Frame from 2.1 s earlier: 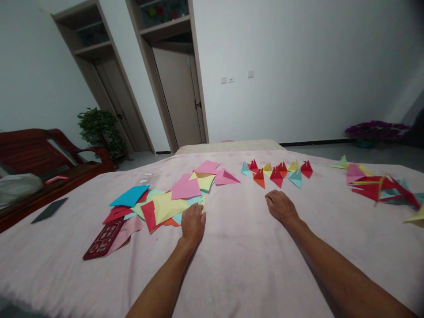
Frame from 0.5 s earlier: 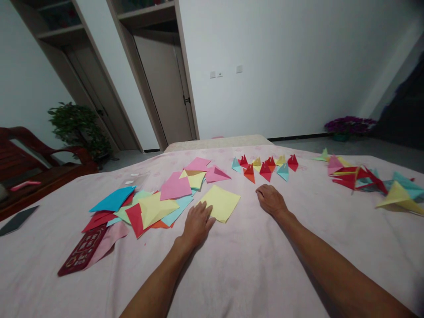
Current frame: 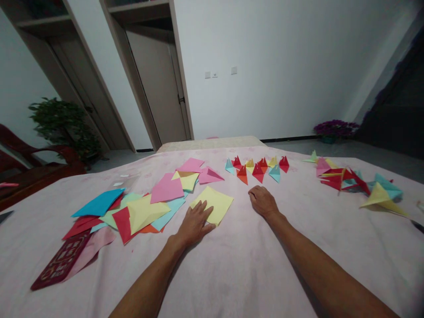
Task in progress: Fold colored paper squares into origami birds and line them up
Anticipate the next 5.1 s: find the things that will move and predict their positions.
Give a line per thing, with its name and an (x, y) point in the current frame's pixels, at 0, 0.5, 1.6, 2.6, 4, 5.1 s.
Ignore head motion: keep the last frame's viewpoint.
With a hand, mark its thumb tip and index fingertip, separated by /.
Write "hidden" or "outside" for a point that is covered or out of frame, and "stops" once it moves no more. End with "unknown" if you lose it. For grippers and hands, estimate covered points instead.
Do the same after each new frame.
yellow paper square: (213, 205) (227, 200) (231, 191) (232, 192) (236, 192) (230, 192)
left hand: (213, 226)/(213, 208) (219, 208)/(220, 192) (217, 199)/(222, 196) (217, 196)/(215, 196) (236, 193)/(234, 184) (221, 197)/(218, 187)
right hand: (252, 193)/(250, 195) (251, 194)/(248, 193) (250, 196)/(241, 195) (247, 191)/(250, 193) (242, 206)/(236, 191) (229, 205)/(225, 192)

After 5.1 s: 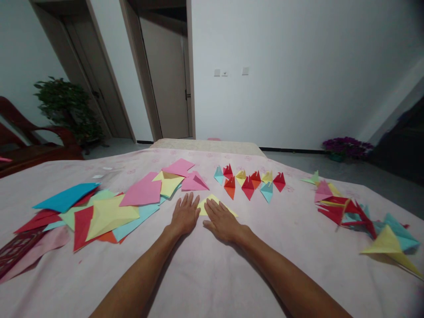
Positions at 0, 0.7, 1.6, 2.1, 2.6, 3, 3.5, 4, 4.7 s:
yellow paper square: (209, 206) (211, 205) (214, 219) (214, 217) (213, 208) (212, 206) (212, 207) (213, 206) (211, 203)
left hand: (199, 209)/(199, 197) (190, 209)/(191, 197) (197, 213)/(202, 211) (197, 218)/(205, 214) (196, 212)/(198, 213) (191, 210)/(195, 211) (193, 210)/(192, 212) (192, 208)/(191, 209) (220, 220)/(223, 209)
right hand: (203, 222)/(204, 205) (224, 212)/(225, 204) (226, 216)/(219, 213) (231, 222)/(220, 215) (228, 213)/(231, 218) (230, 213)/(232, 217) (230, 209)/(234, 216) (232, 210)/(236, 215) (227, 215)/(225, 218)

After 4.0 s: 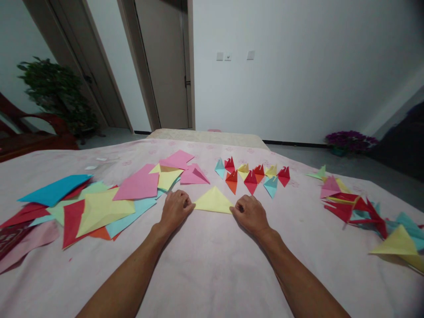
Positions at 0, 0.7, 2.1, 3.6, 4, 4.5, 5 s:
left hand: (191, 204)/(190, 205) (222, 217)/(225, 205) (194, 204)/(194, 192) (195, 208)/(200, 209) (197, 202)/(192, 209) (198, 205)/(193, 210) (198, 207)/(193, 212)
right hand: (235, 206)/(239, 212) (229, 212)/(227, 215) (228, 214)/(232, 199) (230, 216)/(227, 218) (228, 208)/(232, 217) (229, 208)/(235, 215) (232, 210)/(237, 216)

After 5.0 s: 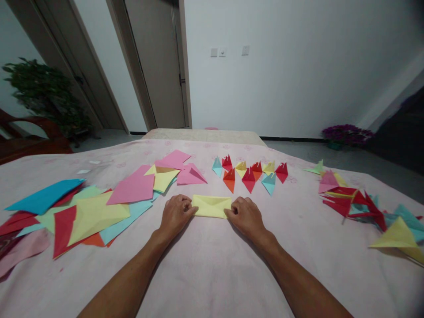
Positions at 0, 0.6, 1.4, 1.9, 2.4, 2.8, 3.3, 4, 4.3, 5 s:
left hand: (195, 207)/(190, 213) (194, 204)/(189, 210) (197, 203)/(199, 201) (206, 210)/(208, 203) (206, 209)/(206, 195) (207, 208)/(205, 194) (191, 208)/(191, 195) (202, 214)/(207, 195) (200, 214)/(204, 191) (202, 212)/(207, 209)
right hand: (230, 209)/(236, 215) (231, 208)/(234, 214) (230, 207)/(234, 213) (226, 207)/(219, 200) (227, 211)/(225, 215) (211, 207)/(218, 202) (228, 209)/(230, 198) (227, 210)/(230, 192) (231, 209)/(228, 191) (224, 217)/(219, 206)

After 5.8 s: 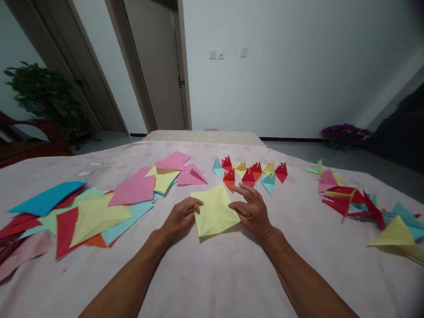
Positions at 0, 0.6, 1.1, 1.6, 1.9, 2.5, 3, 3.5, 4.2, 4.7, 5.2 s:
yellow paper square: (214, 210) (211, 213) (210, 204) (208, 202) (208, 202) (209, 201) (210, 200) (210, 203) (205, 206) (205, 208) (208, 202)
left hand: (197, 213)/(199, 214) (193, 219)/(205, 214) (194, 208)/(195, 209) (190, 208)/(189, 212) (191, 207)/(194, 202) (207, 210)/(206, 202) (209, 207)/(207, 194) (202, 206)/(200, 193) (195, 211)/(192, 189) (191, 206)/(192, 208) (185, 202)/(184, 202)
right hand: (237, 208)/(230, 208) (233, 216)/(219, 212) (226, 206)/(229, 210) (224, 202)/(230, 208) (225, 203)/(230, 208) (217, 209)/(216, 211) (215, 205)/(214, 199) (221, 205)/(221, 192) (223, 207)/(221, 203) (221, 214)/(213, 208) (226, 202)/(225, 204)

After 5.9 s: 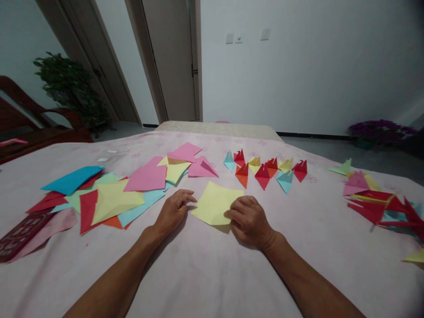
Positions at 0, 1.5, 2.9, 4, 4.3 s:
left hand: (184, 203)/(195, 203) (199, 198)/(196, 183) (196, 212)/(201, 211) (196, 208)/(195, 209) (194, 207)/(196, 206)

